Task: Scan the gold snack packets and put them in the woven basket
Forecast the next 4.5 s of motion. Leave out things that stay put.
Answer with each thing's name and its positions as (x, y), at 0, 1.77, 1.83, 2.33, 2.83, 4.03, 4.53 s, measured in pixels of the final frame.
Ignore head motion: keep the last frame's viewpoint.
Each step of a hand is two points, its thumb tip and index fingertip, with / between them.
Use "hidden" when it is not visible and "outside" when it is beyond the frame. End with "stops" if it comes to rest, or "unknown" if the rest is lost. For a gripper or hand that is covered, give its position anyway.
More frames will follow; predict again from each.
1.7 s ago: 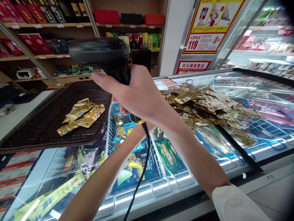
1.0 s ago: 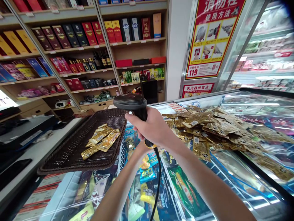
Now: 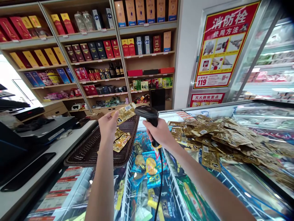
black barcode scanner: (150, 118) (149, 121) (150, 120) (152, 114) (153, 107) (166, 102) (164, 105)
gold snack packet: (125, 114) (129, 118) (129, 118) (112, 114) hidden hidden hidden
gold snack packet: (210, 158) (210, 158) (210, 158) (210, 158) (210, 158) (149, 114) (130, 111)
left hand: (119, 111)/(119, 112) (125, 115)/(126, 115) (124, 116)/(125, 116) (111, 114)/(113, 119) (193, 159)/(194, 146) (152, 117)/(146, 118) (127, 115)/(125, 114)
right hand: (142, 122)/(148, 128) (142, 124)/(148, 130) (143, 124)/(148, 130) (146, 117)/(152, 124) (145, 116)/(149, 121) (156, 105)/(160, 112) (155, 110)/(162, 119)

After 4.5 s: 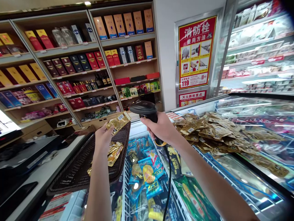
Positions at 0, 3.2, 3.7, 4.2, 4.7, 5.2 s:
black barcode scanner: (148, 114) (134, 119) (150, 108) (146, 111) (145, 116) (144, 115)
gold snack packet: hidden (187, 148) (171, 119) (117, 119) (114, 120) (110, 120)
left hand: (116, 126)/(114, 126) (184, 158)/(179, 146) (154, 128)/(146, 133) (117, 121)/(110, 119) (115, 122)/(110, 123) (109, 122)/(104, 124)
right hand: (140, 119)/(148, 127) (129, 131)/(139, 135) (138, 114)/(147, 126) (137, 121)/(145, 130) (137, 123)/(145, 129) (137, 123)/(145, 130)

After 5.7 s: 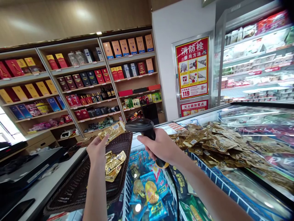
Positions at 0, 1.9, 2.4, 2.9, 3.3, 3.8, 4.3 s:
black barcode scanner: (144, 130) (133, 131) (138, 126) (154, 116) (151, 120) (146, 126) (145, 128)
gold snack packet: hidden (180, 145) (154, 139) (136, 134) (122, 129) (113, 128) (115, 128)
right hand: (137, 138)/(147, 145) (129, 153)/(124, 136) (132, 146)/(132, 136) (145, 124)/(151, 131) (142, 128)/(147, 135) (138, 134)/(144, 141) (137, 136)/(145, 144)

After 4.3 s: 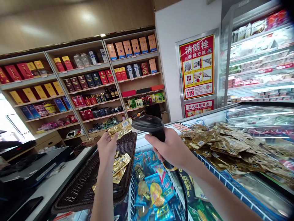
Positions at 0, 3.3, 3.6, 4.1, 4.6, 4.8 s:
black barcode scanner: (153, 128) (167, 110) (162, 119) (158, 124) (154, 127) (153, 128)
gold snack packet: hidden hidden (134, 134) (123, 132) (126, 139) (124, 136)
left hand: (119, 132)/(116, 133) (154, 139)/(150, 140) (131, 136)/(125, 136) (118, 135)/(115, 135) (121, 136)/(119, 135) (116, 133)/(117, 137)
right hand: (144, 136)/(152, 144) (160, 122)/(160, 124) (153, 127)/(158, 134) (150, 132)/(155, 140) (147, 136)/(151, 142) (146, 137)/(151, 142)

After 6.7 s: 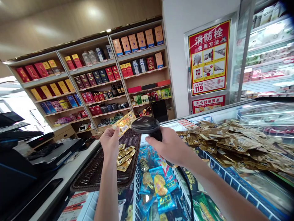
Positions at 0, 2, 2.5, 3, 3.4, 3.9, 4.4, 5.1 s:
black barcode scanner: (150, 129) (151, 115) (155, 114) (160, 114) (163, 116) (157, 121) (153, 124) (154, 123)
gold snack packet: hidden hidden hidden hidden (138, 126) (129, 121) (127, 120) (130, 119)
left hand: (121, 126)/(116, 130) (202, 155)/(204, 150) unknown
right hand: (147, 138)/(153, 144) (146, 135)/(148, 128) unknown

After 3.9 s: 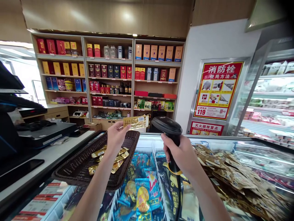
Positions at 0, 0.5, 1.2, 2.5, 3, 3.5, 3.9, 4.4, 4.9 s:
black barcode scanner: (170, 131) (163, 133) (164, 132) hidden hidden (170, 125) (169, 128) (165, 130) (165, 131)
gold snack packet: hidden hidden hidden hidden (194, 159) (142, 133) (144, 133) (137, 124) (138, 122)
left hand: (133, 125)/(130, 124) (131, 124)/(127, 120) (133, 125)/(130, 121) (181, 172)/(186, 161) (188, 162)/(188, 160) (143, 133)/(141, 133) (136, 134)/(138, 133) (136, 129)/(127, 119) (135, 125)/(132, 123)
right hand: (160, 134)/(165, 145) (154, 136)/(159, 147) (155, 136)/(161, 147) unknown

